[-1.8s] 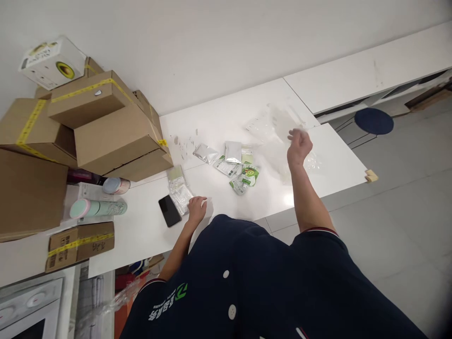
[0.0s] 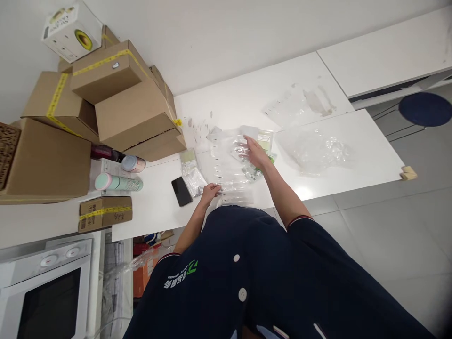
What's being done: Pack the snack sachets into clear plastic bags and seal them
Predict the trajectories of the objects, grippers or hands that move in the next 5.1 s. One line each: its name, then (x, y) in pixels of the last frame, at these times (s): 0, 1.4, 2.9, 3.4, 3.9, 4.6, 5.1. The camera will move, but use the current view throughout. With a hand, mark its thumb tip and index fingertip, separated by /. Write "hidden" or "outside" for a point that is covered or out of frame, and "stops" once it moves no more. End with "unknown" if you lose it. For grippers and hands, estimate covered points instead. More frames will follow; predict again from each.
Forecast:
clear plastic bag: (232, 168) (221, 170) (217, 170) (218, 171) (220, 172) (221, 173) (222, 177)
green and white snack sachet: (263, 160) (240, 172) (223, 191) (225, 190) (221, 193) (223, 186) (224, 189)
left hand: (222, 186)/(219, 188) (221, 186)/(222, 190) (220, 198)/(220, 191) (220, 197)/(220, 192) (221, 202)/(218, 192) (218, 186)/(216, 188) (216, 193)/(216, 194)
right hand: (249, 139)/(246, 139) (242, 181)/(237, 173) (232, 194)/(225, 188) (232, 200)/(225, 190) (233, 193)/(224, 192) (237, 192)/(226, 182) (239, 187)/(232, 184)

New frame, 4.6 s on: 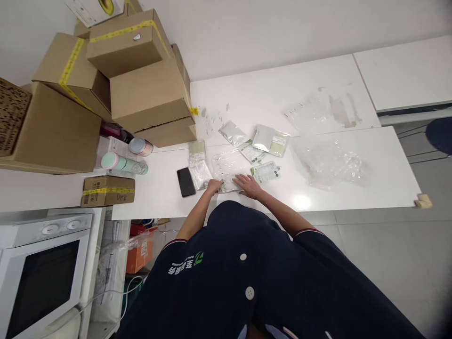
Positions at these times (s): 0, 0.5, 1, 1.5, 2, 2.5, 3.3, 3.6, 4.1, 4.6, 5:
clear plastic bag: (229, 169) (229, 174) (226, 173) (225, 170) (228, 173) (235, 185) (237, 190) (235, 187) (210, 154) (214, 154) (214, 159)
green and white snack sachet: (230, 184) (230, 187) (226, 174) (225, 170) (228, 173) (235, 185) (237, 191) (234, 188) (210, 154) (214, 154) (214, 159)
clear plastic bag: (321, 159) (321, 159) (321, 159) (321, 159) (321, 159) (321, 159) (321, 159) (321, 159) (321, 159) (327, 157) (289, 154)
left hand: (224, 182)/(221, 183) (220, 189)/(220, 189) (208, 175)/(214, 183) (217, 177)/(215, 183) (224, 173)/(221, 164) (234, 185)/(234, 181) (238, 186)/(241, 183) (239, 183)/(240, 183) (230, 168)/(229, 166) (228, 162)/(230, 161) (245, 162)/(249, 167)
right hand: (242, 191)/(233, 180) (245, 187)/(239, 183) (238, 170)/(237, 174) (237, 163)/(237, 166) (236, 162)/(243, 162) (238, 169)/(243, 175) (238, 177)/(239, 185) (240, 174)/(244, 182) (254, 189)/(254, 192) (338, 173)/(354, 176) (282, 175)/(276, 172)

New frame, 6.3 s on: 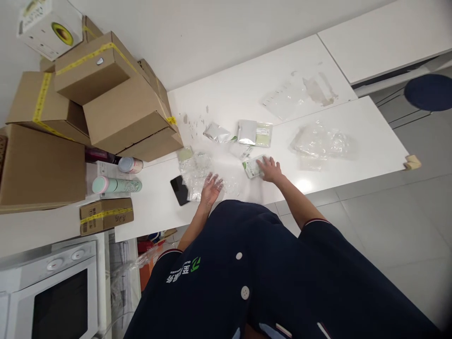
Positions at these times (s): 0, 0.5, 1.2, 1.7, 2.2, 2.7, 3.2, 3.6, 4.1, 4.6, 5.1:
clear plastic bag: (225, 173) (220, 173) (223, 175) (224, 177) (227, 173) (226, 169) (233, 187) (230, 184) (232, 191) (235, 185) (236, 190)
green and white snack sachet: (254, 167) (259, 165) (229, 188) (229, 193) (233, 183) (232, 176) (233, 190) (230, 186) (232, 191) (235, 185) (236, 190)
left hand: (214, 180)/(211, 174) (218, 189)/(218, 190) (227, 196)/(228, 194) (223, 197)/(227, 196) (228, 196)/(229, 187) (230, 180)/(230, 176) (224, 189)/(226, 189) (218, 181)/(219, 180) (217, 198)/(219, 184) (221, 182)/(222, 172) (222, 187)/(226, 189)
right hand: (260, 173)/(257, 161) (270, 174)/(268, 169) (242, 201)/(233, 187) (242, 193)/(233, 190) (238, 180)/(239, 176) (243, 186)/(234, 176) (244, 184)/(244, 187) (236, 179)/(239, 171) (227, 193)/(230, 184) (235, 182)/(232, 179) (234, 193)/(232, 187)

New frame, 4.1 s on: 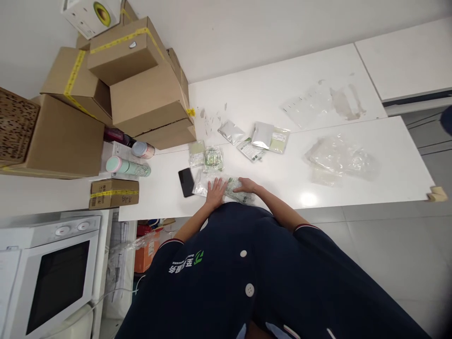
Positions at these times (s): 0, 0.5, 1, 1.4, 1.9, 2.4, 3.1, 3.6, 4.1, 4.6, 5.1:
clear plastic bag: (238, 190) (243, 185) (243, 190) (231, 187) (230, 183) stops
green and white snack sachet: (238, 190) (243, 185) (243, 190) (231, 187) (230, 183) stops
clear plastic bag: (350, 160) (350, 160) (350, 160) (350, 160) (353, 155) (352, 154) (375, 136) (258, 158) (246, 157) (244, 168) (253, 174)
left hand: (221, 195)/(226, 182) (229, 180)/(231, 170) (230, 185)/(232, 187) (228, 187)/(225, 187) (221, 184)/(215, 176) (220, 182)/(220, 178) (237, 174)/(236, 173) (252, 161)/(254, 159) (234, 162)/(232, 163) (223, 159)/(228, 161) (230, 177)/(230, 178)
right hand: (233, 191)/(237, 184) (243, 182)/(240, 178) (240, 193)/(239, 187) (230, 177)/(229, 168) (327, 161)/(335, 154) (346, 162)/(354, 161) (354, 159)/(359, 148) (255, 175)/(253, 167) (266, 164)/(258, 167) (268, 169)/(266, 174) (275, 172)/(267, 176)

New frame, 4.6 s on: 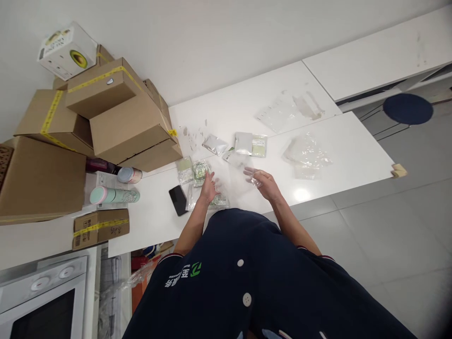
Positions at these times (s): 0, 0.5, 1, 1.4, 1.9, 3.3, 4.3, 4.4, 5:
clear plastic bag: (232, 177) (240, 180) (222, 165) (207, 165) (229, 150) (244, 172) (251, 176) stops
green and white snack sachet: (235, 157) (235, 157) (235, 157) (238, 156) (275, 141) (244, 183) (250, 188) stops
left hand: (211, 171)/(216, 173) (221, 187)/(221, 188) (202, 185)/(201, 185) (202, 180)/(202, 180) (229, 161)/(228, 163) (246, 194)/(250, 192) (247, 195)/(248, 191) (245, 199)/(248, 192) (248, 189)/(252, 183)
right hand: (252, 174)/(253, 179) (259, 176)/(252, 181) (254, 157)/(252, 162) (246, 160)/(248, 160) (281, 154)/(280, 158) (259, 186)/(256, 183) (255, 190)/(254, 192) (255, 189)/(256, 191) (252, 196)/(251, 182)

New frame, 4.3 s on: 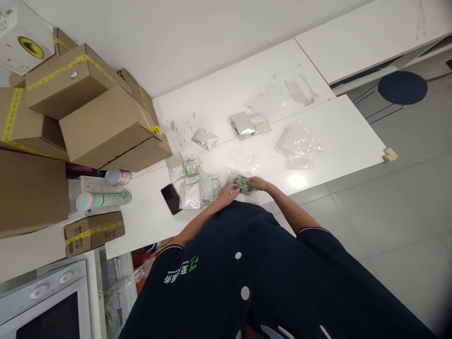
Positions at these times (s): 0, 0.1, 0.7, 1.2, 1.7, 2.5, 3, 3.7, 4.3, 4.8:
clear plastic bag: (242, 172) (241, 173) (243, 172) (247, 168) (244, 163) (240, 177) (235, 178) (237, 182) (233, 190) (224, 172)
green and white snack sachet: (242, 184) (242, 184) (242, 181) (247, 167) (244, 162) (240, 176) (235, 178) (237, 182) (234, 190) (224, 172)
left hand: (239, 191)/(240, 187) (237, 195)/(240, 188) (240, 184)/(244, 178) (236, 163)/(238, 157) (227, 173)/(227, 167) (233, 165)/(231, 168) unknown
right hand: (248, 184)/(247, 187) (247, 184)/(248, 185) (245, 191)/(243, 177) (254, 171)/(253, 173) (256, 162)/(262, 156) (246, 184)/(248, 179) (243, 190)/(244, 184) (245, 188)/(250, 188) (232, 183)/(237, 184) (232, 152)/(234, 152)

